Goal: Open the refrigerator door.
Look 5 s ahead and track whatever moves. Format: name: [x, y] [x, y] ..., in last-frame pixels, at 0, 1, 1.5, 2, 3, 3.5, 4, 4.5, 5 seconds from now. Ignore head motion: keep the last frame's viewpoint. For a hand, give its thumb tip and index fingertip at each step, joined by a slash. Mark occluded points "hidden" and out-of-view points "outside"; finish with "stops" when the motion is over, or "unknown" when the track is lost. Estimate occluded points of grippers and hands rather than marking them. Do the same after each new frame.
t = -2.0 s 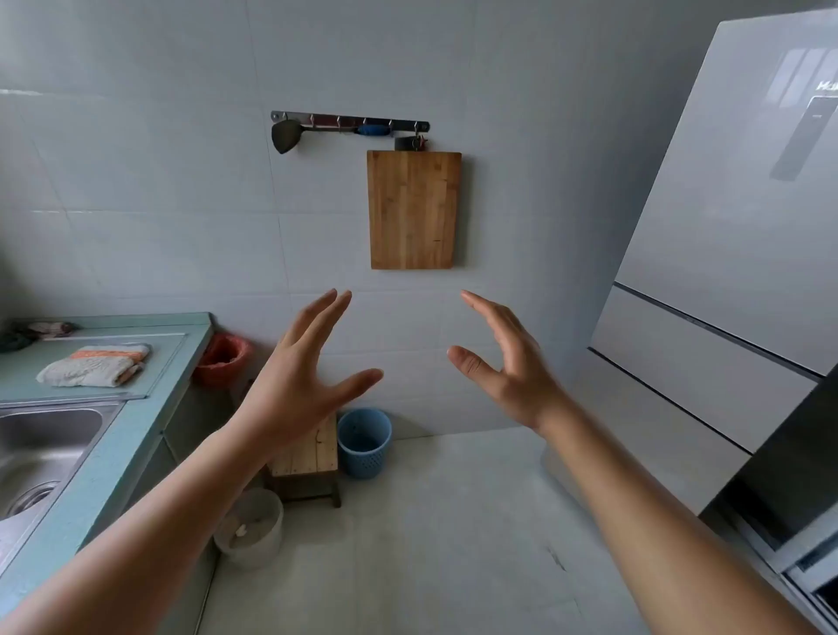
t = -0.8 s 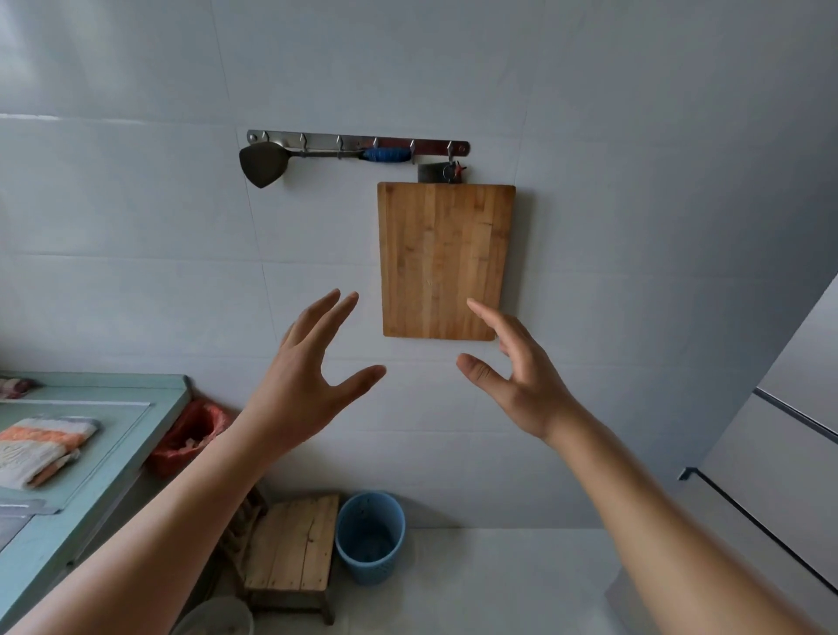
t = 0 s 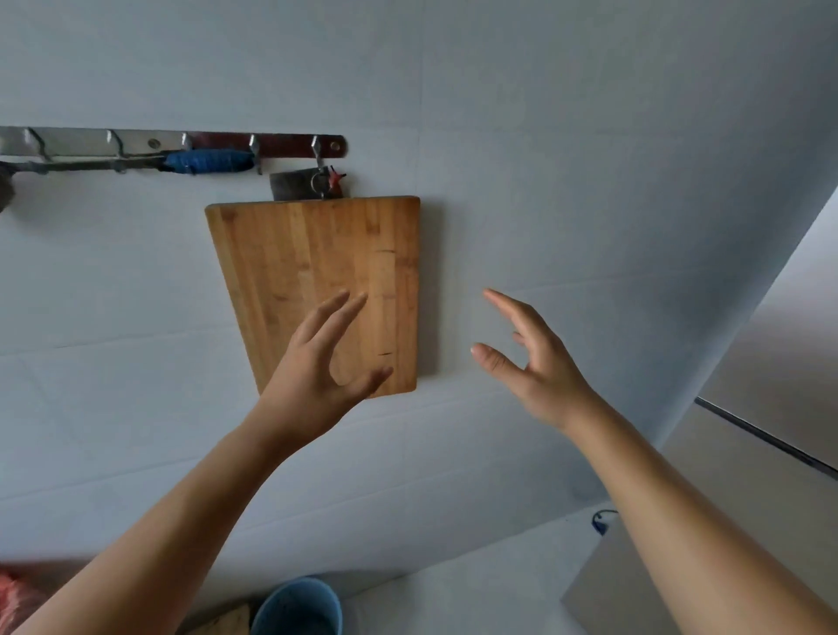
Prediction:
upper refrigerator door: [786, 354] [786, 354] [786, 354] outside outside outside outside hidden hidden
left hand: [391, 368]/[365, 290] [778, 311]/[784, 250] [798, 302]/[787, 251] [780, 302]/[795, 271] outside outside outside unknown
right hand: [477, 345]/[482, 289] outside [827, 251]/[818, 215] outside/[835, 214] outside outside unknown

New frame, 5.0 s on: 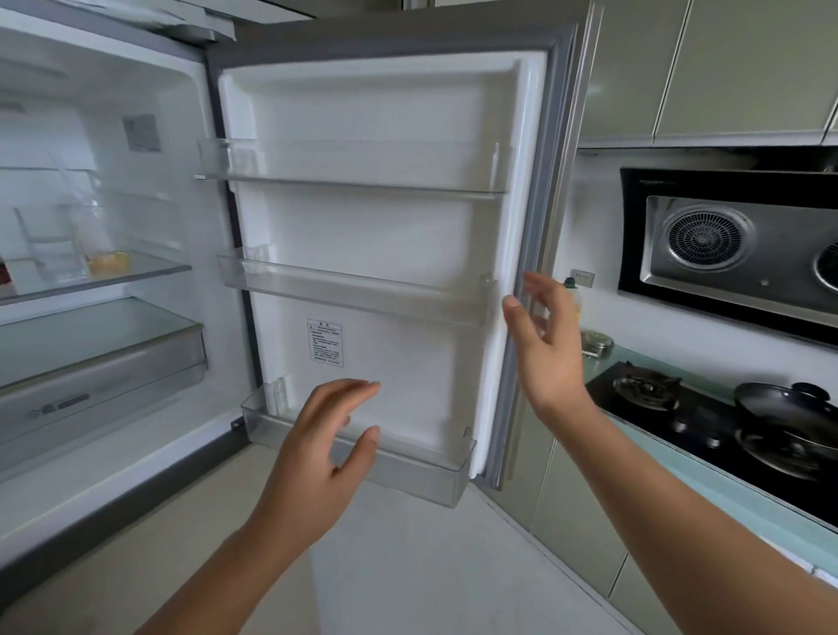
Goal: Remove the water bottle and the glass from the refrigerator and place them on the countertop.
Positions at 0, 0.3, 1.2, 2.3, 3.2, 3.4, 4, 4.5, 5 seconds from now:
green-label water bottle: outside outside outside outside outside outside [201, 348] [544, 420] outside
clear drinking glass: [52, 244] [52, 244] [52, 244] [50, 234] [45, 246] [80, 264] [286, 359] [644, 480] outside
left hand: [372, 427]/[380, 387] [287, 396]/[288, 352] outside outside outside outside [219, 377]/[188, 315] [565, 474]/[544, 393] outside
right hand: [510, 296]/[521, 276] [368, 354]/[369, 311] [11, 338]/[32, 295] [24, 244]/[72, 221] [23, 251]/[56, 221] [58, 269]/[89, 239] [272, 376]/[298, 339] [620, 492]/[658, 457] outside

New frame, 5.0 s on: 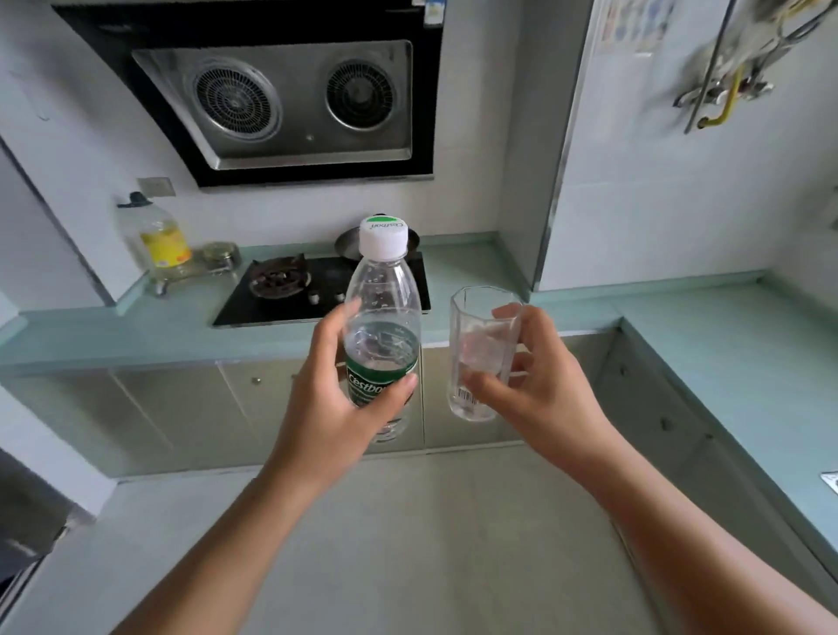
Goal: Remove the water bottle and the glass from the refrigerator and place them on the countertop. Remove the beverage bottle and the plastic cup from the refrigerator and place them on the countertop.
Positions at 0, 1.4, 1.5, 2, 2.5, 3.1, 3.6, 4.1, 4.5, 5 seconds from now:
green-label water bottle: [381, 338] [469, 205] [470, 207] [482, 218] [496, 236] [504, 238] stops
clear drinking glass: [482, 354] [510, 218] [509, 218] [509, 240] [511, 259] [510, 268] stops
left hand: [417, 381]/[370, 304] [478, 229]/[462, 210] [478, 228]/[463, 212] [489, 237]/[477, 224] [501, 253]/[495, 242] [507, 256]/[505, 240] [496, 255]/[487, 242] [491, 224]/[490, 213] [507, 223]/[514, 200] [575, 245]/[601, 218]
right hand: [464, 374]/[490, 324] [501, 230]/[515, 215] [502, 230]/[514, 215] [502, 247]/[516, 238] [503, 265]/[517, 259] [503, 274]/[519, 269] [500, 271]/[520, 266] [508, 221]/[518, 222] [522, 217]/[539, 214] [593, 243]/[627, 242]

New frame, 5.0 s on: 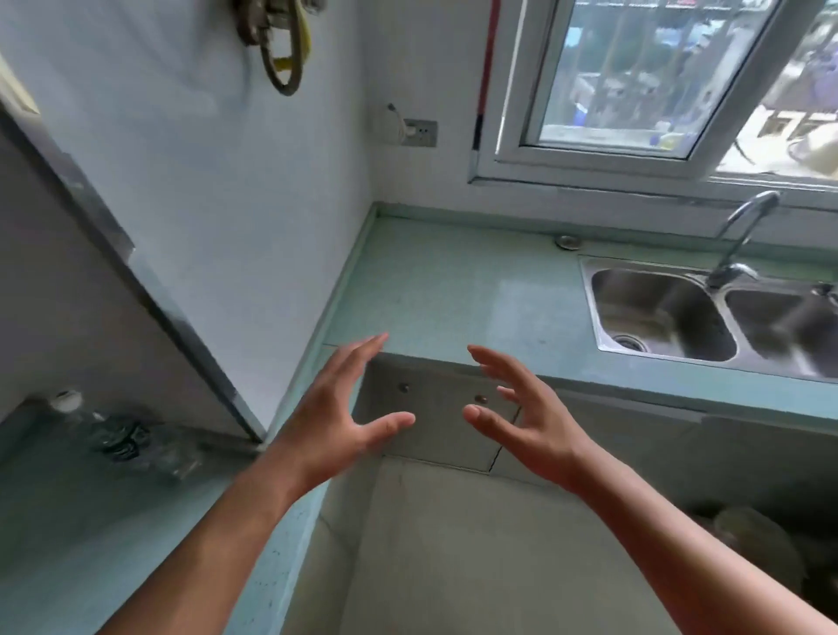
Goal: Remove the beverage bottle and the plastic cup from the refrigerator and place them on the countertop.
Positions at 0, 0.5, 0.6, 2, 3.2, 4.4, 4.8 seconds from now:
left hand: [411, 419]/[388, 333] outside outside unknown
right hand: [467, 406]/[470, 343] outside outside unknown

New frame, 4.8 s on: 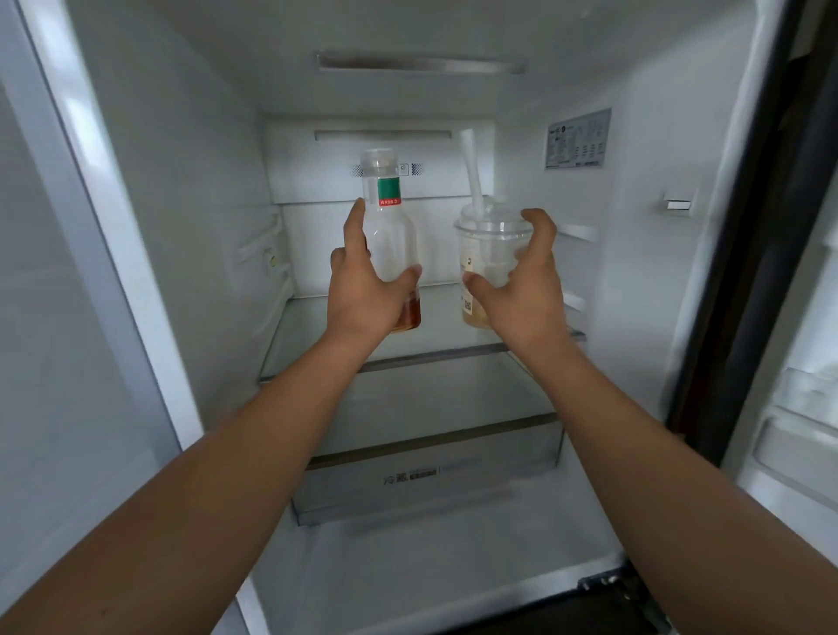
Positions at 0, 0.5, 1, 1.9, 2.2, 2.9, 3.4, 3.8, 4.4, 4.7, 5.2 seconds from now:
bottle of amber beverage: [389, 245] [477, 495] hidden hidden hidden hidden hidden hidden hidden hidden hidden
plastic cup with straw: [492, 266] [731, 607] hidden hidden hidden hidden hidden hidden hidden hidden hidden
left hand: [417, 266]/[358, 204] [532, 553]/[450, 391] unknown
right hand: [468, 277]/[518, 217] [658, 609]/outside unknown

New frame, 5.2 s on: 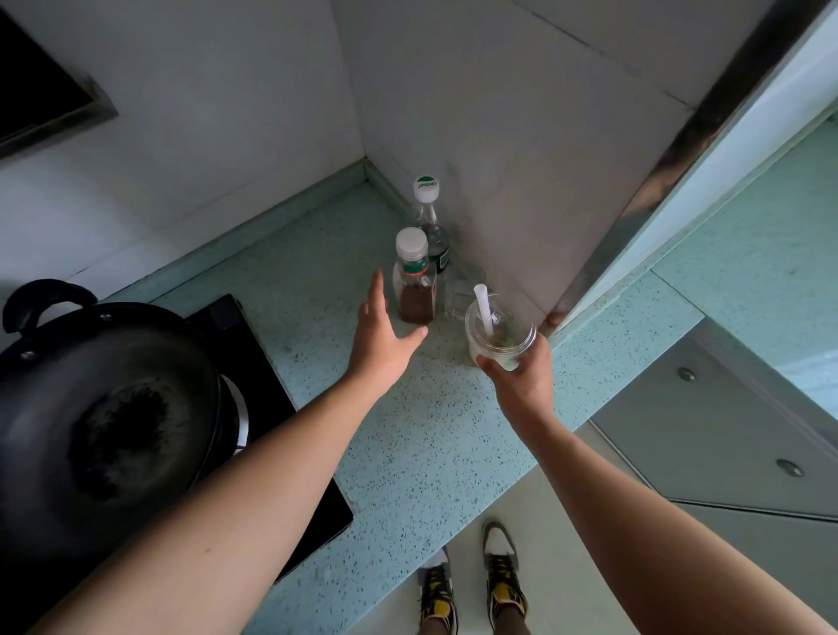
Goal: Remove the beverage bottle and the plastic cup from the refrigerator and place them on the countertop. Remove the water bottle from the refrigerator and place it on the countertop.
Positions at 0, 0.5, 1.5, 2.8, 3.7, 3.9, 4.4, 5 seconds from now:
left hand: [425, 329]/[373, 272] [455, 405]/[440, 339] unknown
right hand: [473, 360]/[506, 329] [534, 403]/[558, 349] unknown

